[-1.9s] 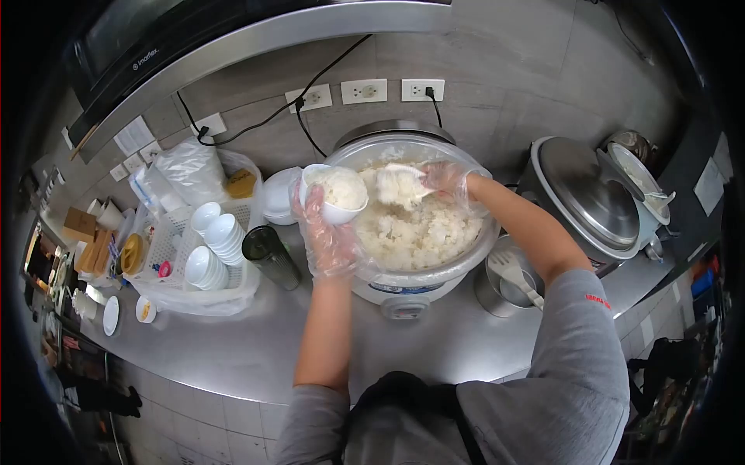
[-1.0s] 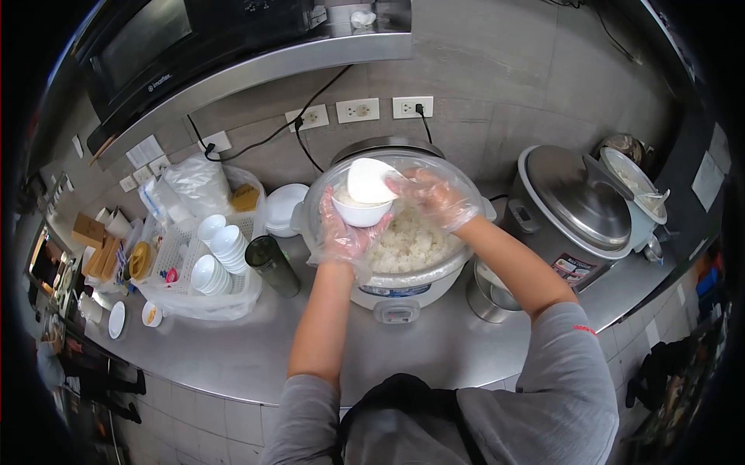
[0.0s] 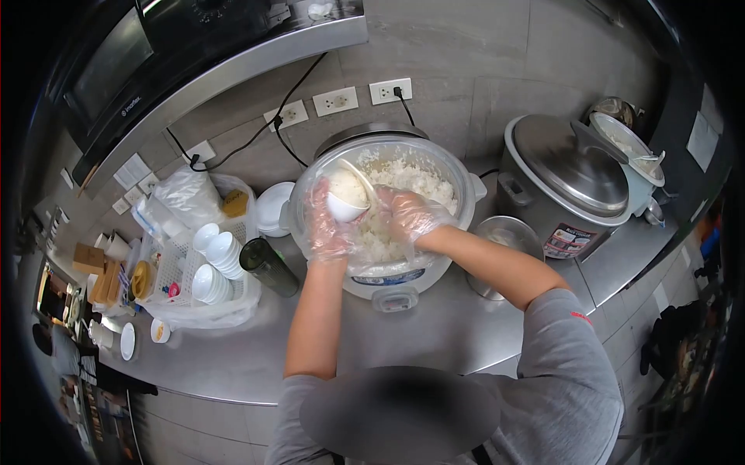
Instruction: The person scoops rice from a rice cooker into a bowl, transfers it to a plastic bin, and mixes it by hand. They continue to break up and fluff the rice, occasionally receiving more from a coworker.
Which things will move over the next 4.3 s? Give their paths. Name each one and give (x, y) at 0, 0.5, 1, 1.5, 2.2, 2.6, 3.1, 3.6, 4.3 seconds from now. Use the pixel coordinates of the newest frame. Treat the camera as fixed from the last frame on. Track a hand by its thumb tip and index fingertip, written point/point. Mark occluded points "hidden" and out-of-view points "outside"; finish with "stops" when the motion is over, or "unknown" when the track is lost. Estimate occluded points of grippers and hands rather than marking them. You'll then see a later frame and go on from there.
small white bowl: (347, 198) (345, 201) (344, 194) (322, 225) (218, 373) (195, 357) (188, 352) stops
cream-white rice paddle: (363, 184) (356, 187) (388, 141) (389, 167) (515, 180) (532, 221) (502, 254) stops
steel rice cooker lid with white handle: (370, 130) (370, 130) (370, 130) (370, 130) (370, 130) (370, 130) (370, 130) (339, 123) (386, 192)
left hand: (323, 182)/(327, 177) (315, 177)/(338, 175) (305, 185)/(337, 171) (280, 221)/(302, 203) (203, 387)/(209, 373) (188, 357)/(189, 356) (225, 318)/(216, 312) (277, 329)/(260, 323) (349, 248)/(319, 215)
right hand: (382, 209)/(379, 202) (387, 205)/(391, 199) (414, 169)/(405, 167) (388, 216)/(384, 205) (482, 233)/(483, 238) (537, 255)/(539, 237) (406, 145)/(393, 124) (377, 100)/(370, 91) (404, 286)/(392, 246)

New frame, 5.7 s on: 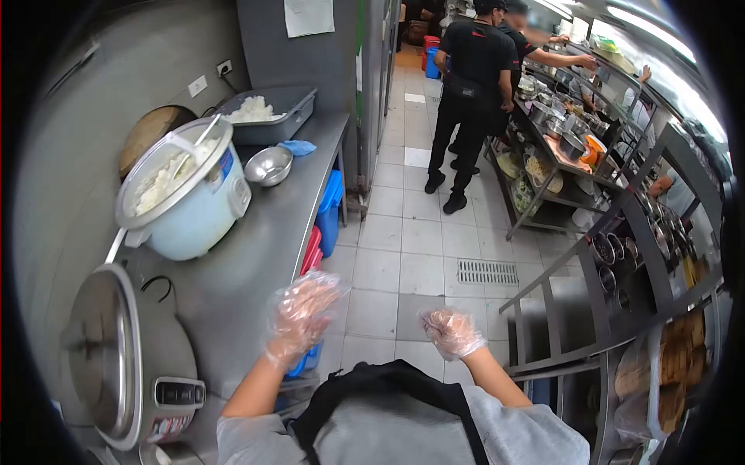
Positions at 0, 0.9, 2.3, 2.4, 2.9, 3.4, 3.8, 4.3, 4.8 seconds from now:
heap of cooked white rice: (253, 112) (253, 112) (255, 138) (256, 141) (258, 125) (263, 101) (264, 106) (264, 107) (260, 122)
left hand: (337, 319)/(338, 297) (322, 110)/(322, 109) (239, 146)/(233, 153) (241, 156)/(233, 160) (245, 114)/(244, 127) (260, 94)/(253, 99) (256, 91)/(249, 101) (248, 97)/(243, 106) (274, 105)/(257, 110)
right hand: (437, 329)/(436, 329) (356, 110)/(355, 112) (248, 107)/(249, 110) (250, 109)/(251, 112) (254, 112)/(253, 121) (262, 91)/(253, 92) (258, 100)/(249, 98) (257, 96)/(253, 97) (264, 120)/(264, 123)

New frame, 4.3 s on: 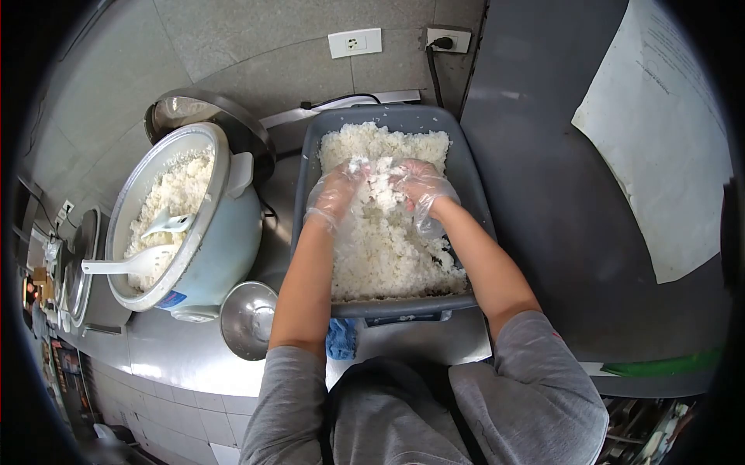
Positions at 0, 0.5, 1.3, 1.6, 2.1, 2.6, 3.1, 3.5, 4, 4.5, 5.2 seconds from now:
heap of cooked white rice: (388, 209) (386, 209) (365, 210) (364, 211) (357, 215) (383, 200) stops
left hand: (370, 167)/(362, 166) (400, 229)/(389, 191) (360, 155)/(362, 172) (355, 174)/(344, 167) (356, 168)/(349, 164) (380, 209)/(372, 183) (381, 220)/(367, 192) (377, 174)/(379, 169) (366, 185)/(358, 169) (375, 223)/(356, 199) (380, 176)/(376, 180)
right hand: (392, 179)/(391, 170) (406, 204)/(412, 202) (404, 167)/(406, 166) (382, 216)/(384, 199) (389, 229)/(376, 214) (420, 184)/(420, 181) (383, 204)/(389, 181) (401, 172)/(403, 165) (402, 166)/(408, 173) (395, 227)/(404, 214) (398, 155)/(420, 158)

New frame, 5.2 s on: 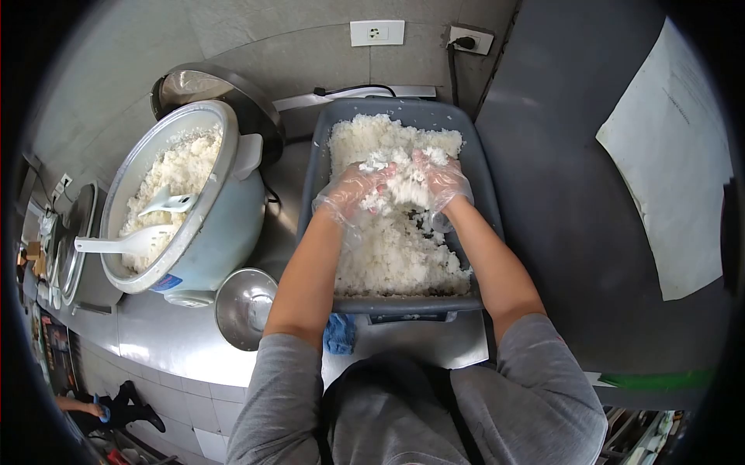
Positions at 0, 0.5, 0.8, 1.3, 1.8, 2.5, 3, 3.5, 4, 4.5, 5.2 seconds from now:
left hand: (396, 170)/(390, 173) (371, 169)/(371, 163) (364, 167)/(357, 160) (381, 202)/(386, 181) (417, 184)/(407, 167) (389, 183)/(371, 158) (385, 177)/(368, 142) (394, 184)/(389, 174) (395, 159)/(376, 166) (373, 164)/(371, 161) (380, 207)/(376, 166)
right hand: (415, 149)/(434, 156) (410, 175)/(415, 163) (423, 157)/(422, 159) (402, 190)/(404, 192) (418, 167)/(418, 155) (399, 187)/(405, 166) (421, 188)/(432, 179) (404, 194)/(402, 170) (416, 162)/(424, 156) (411, 176)/(415, 166) (430, 121)/(446, 126)

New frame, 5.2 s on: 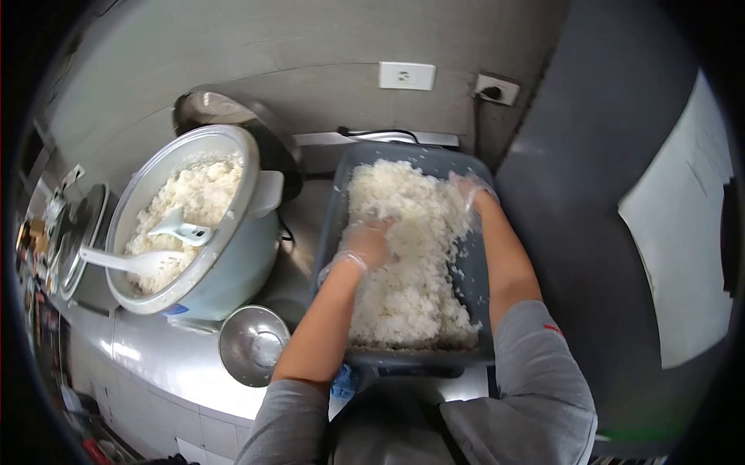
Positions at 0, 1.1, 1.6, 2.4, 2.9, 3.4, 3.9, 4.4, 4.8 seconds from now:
left hand: (397, 261)/(396, 219) (418, 281)/(401, 223) (419, 232)/(410, 218) (394, 226)/(386, 207) (406, 282)/(391, 226) (413, 250)/(391, 231) (420, 277)/(391, 265) (421, 303)/(400, 296) (402, 317)/(398, 293)
right hand: (451, 172)/(466, 177) (427, 234)/(419, 240) (427, 227)/(430, 209) (430, 226)/(436, 218) (426, 244)/(430, 237) (421, 236)/(419, 208) (432, 244)/(424, 239) (450, 280)/(462, 263) (475, 292)/(468, 286)

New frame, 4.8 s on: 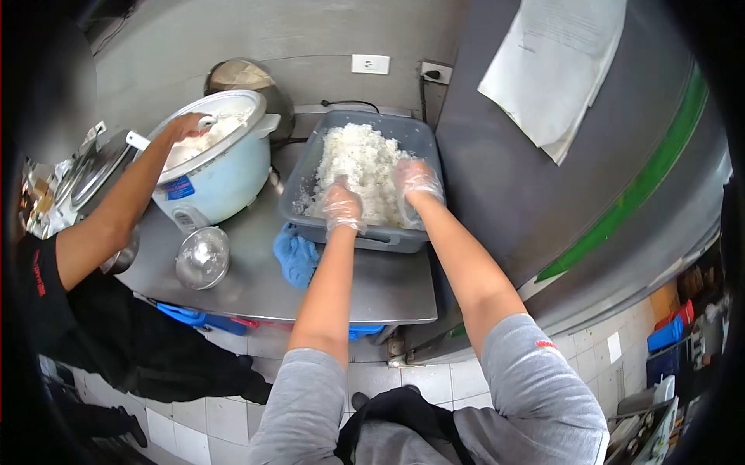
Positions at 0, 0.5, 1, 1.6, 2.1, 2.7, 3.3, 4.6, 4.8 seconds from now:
pale blue rice paddle: (207, 122) (207, 122) (207, 122) (207, 122) (207, 122) (207, 122) (207, 122) (389, 206) (387, 200)
left hand: (348, 196)/(347, 180) (376, 224)/(371, 203) (364, 402)/(338, 399) (376, 449)/(348, 459) (380, 451)/(354, 460) (372, 457)/outside (387, 428)/(354, 434) (355, 215)/(339, 199) (351, 202)/(334, 191)
right hand: (401, 175)/(396, 172) (409, 296)/(404, 297) (493, 375)/(489, 375) (508, 377)/(504, 378) (515, 374)/(510, 376) (513, 380)/(509, 381) (508, 377)/(505, 381) (414, 211)/(416, 204) (411, 207)/(411, 198)

